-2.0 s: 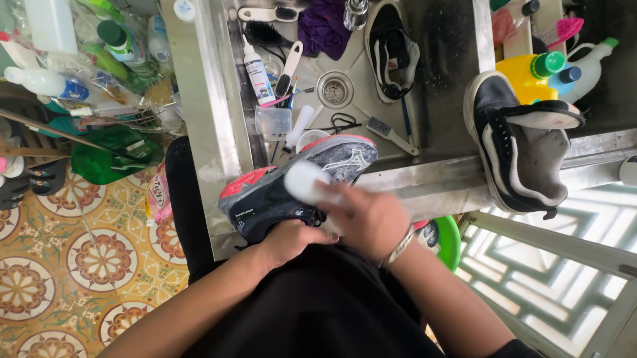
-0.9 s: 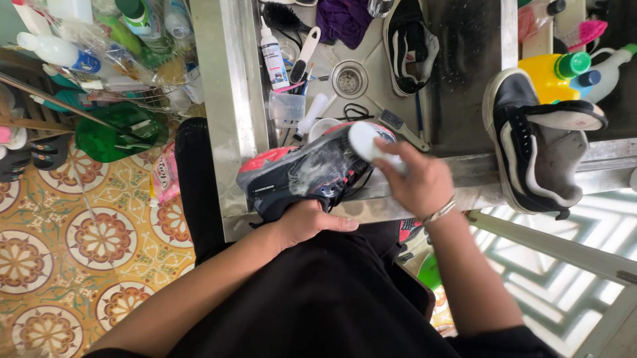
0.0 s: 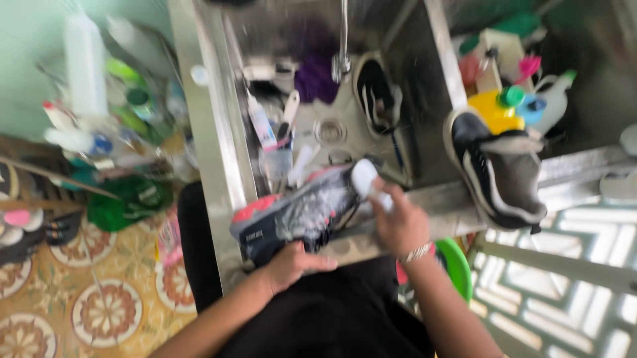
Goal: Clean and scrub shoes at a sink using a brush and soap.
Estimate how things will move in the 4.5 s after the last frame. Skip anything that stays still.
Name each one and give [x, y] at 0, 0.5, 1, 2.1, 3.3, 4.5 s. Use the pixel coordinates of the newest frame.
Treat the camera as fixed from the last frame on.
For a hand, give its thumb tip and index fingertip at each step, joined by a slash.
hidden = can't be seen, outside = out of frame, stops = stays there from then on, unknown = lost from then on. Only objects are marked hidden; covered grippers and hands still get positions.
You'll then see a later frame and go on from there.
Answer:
white oval-headed scrub brush: [370, 184] [370, 184] [370, 184] [324, 168] [345, 159] [345, 159]
left hand: [331, 264]/[340, 246] [269, 186]/[318, 175] [225, 183]/[285, 167] [201, 179]/[238, 164] [248, 174]/[306, 162] [227, 184]/[298, 178]
right hand: [366, 206]/[375, 190] [353, 213]/[359, 198] [307, 231]/[305, 207] [348, 179]/[330, 162] [345, 192]/[352, 182] [354, 191]/[358, 178]

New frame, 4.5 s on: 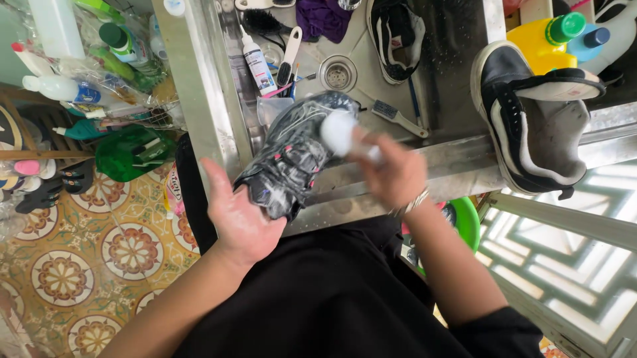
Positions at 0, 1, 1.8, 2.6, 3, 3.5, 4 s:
left hand: [203, 157]/[290, 145] [231, 188]/[285, 166] [240, 194]/[242, 165] [188, 183]/[229, 160] [201, 117]/[279, 116] [215, 112]/[282, 114] [207, 111]/[283, 113]
right hand: [357, 157]/[362, 141] [342, 143]/[350, 134] [323, 150]/[321, 147] [384, 141]/[373, 109] [296, 207]/[293, 182] [324, 139]/[333, 121] [306, 184]/[309, 157]

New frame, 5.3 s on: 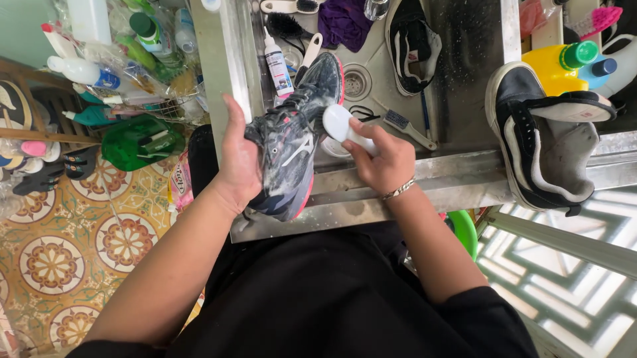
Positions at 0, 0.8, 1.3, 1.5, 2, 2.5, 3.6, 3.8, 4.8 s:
left hand: [223, 94]/[305, 101] [236, 90]/[319, 106] [242, 93]/[315, 107] [235, 90]/[313, 102] [226, 84]/[303, 97] [250, 96]/[322, 110] [250, 94]/[326, 108] [266, 114]/[332, 124] [272, 184]/[266, 174]
right hand: [346, 140]/[355, 125] [304, 204]/[298, 178] [353, 132]/[366, 123] [336, 174]/[344, 150] [323, 183]/[319, 156] [341, 142]/[349, 122] [322, 180]/[325, 158] [363, 129]/[376, 119] [312, 163]/[285, 122]

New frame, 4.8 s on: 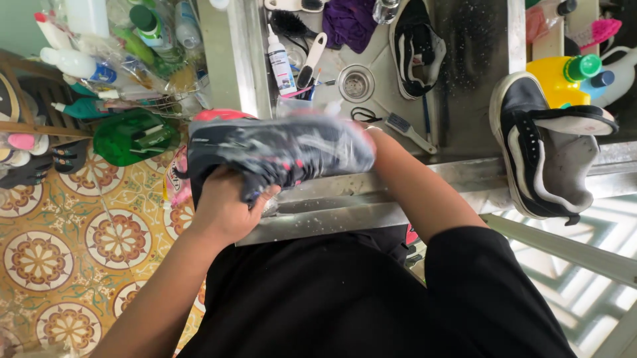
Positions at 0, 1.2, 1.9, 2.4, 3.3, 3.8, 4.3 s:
left hand: [277, 189]/[271, 178] [355, 164]/[347, 115] [376, 153]/[362, 106] [373, 156]/[372, 110] [369, 175]/[371, 106] [366, 173]/[361, 113] [335, 200]/[335, 156]
right hand: [317, 167]/[290, 125] [398, 135]/[412, 106] [385, 149]/[399, 124] [395, 144]/[409, 118] [394, 156]/[411, 133] [378, 179]/[386, 155] [353, 148]/[352, 138]

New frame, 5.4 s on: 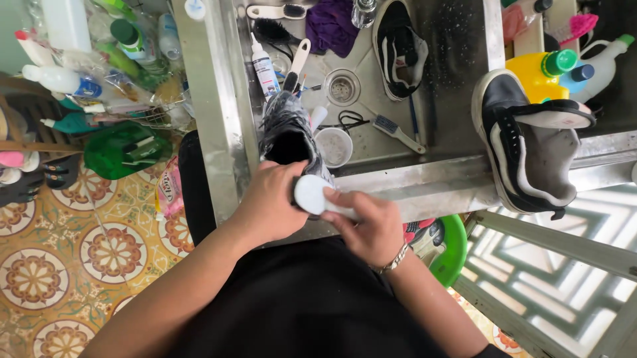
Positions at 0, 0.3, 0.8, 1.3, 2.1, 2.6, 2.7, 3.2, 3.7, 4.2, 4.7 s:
left hand: [313, 204]/[307, 165] [303, 207]/[297, 165] [294, 216]/[283, 170] [301, 228]/[278, 185] [295, 224]/[278, 176] [301, 227]/[288, 187] [302, 224]/[281, 190] [313, 216]/[292, 169] [314, 209]/[313, 172] [276, 193]/[218, 116] [279, 106]/[299, 92]
right hand: [333, 207]/[340, 187] [324, 211]/[330, 192] [307, 216]/[312, 196] [312, 206]/[316, 185] [315, 193]/[321, 173] [306, 206]/[308, 184] [313, 198]/[321, 177] [329, 185]/[334, 163] [360, 137]/[355, 136] [392, 132]/[382, 123] [368, 147]/[373, 125]

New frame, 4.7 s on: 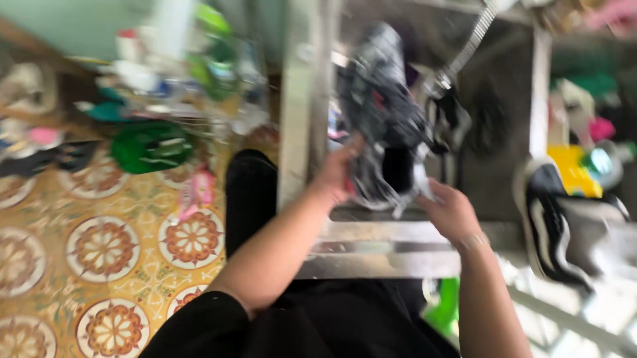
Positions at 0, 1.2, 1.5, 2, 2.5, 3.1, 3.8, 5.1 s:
left hand: [358, 143]/[375, 137] [388, 126]/[422, 136] [385, 121]/[417, 132] [400, 139]/[419, 162] [405, 155]/[393, 181] [364, 112]/[371, 115] [329, 93]/[353, 103] [342, 72]/[374, 79]
right hand: [419, 199]/[426, 182] [435, 220]/[442, 201] [409, 218]/[412, 209] [420, 218]/[422, 215] [411, 241]/[407, 228] [470, 224]/[481, 208] [425, 186]/[423, 184] [344, 103]/[347, 89]

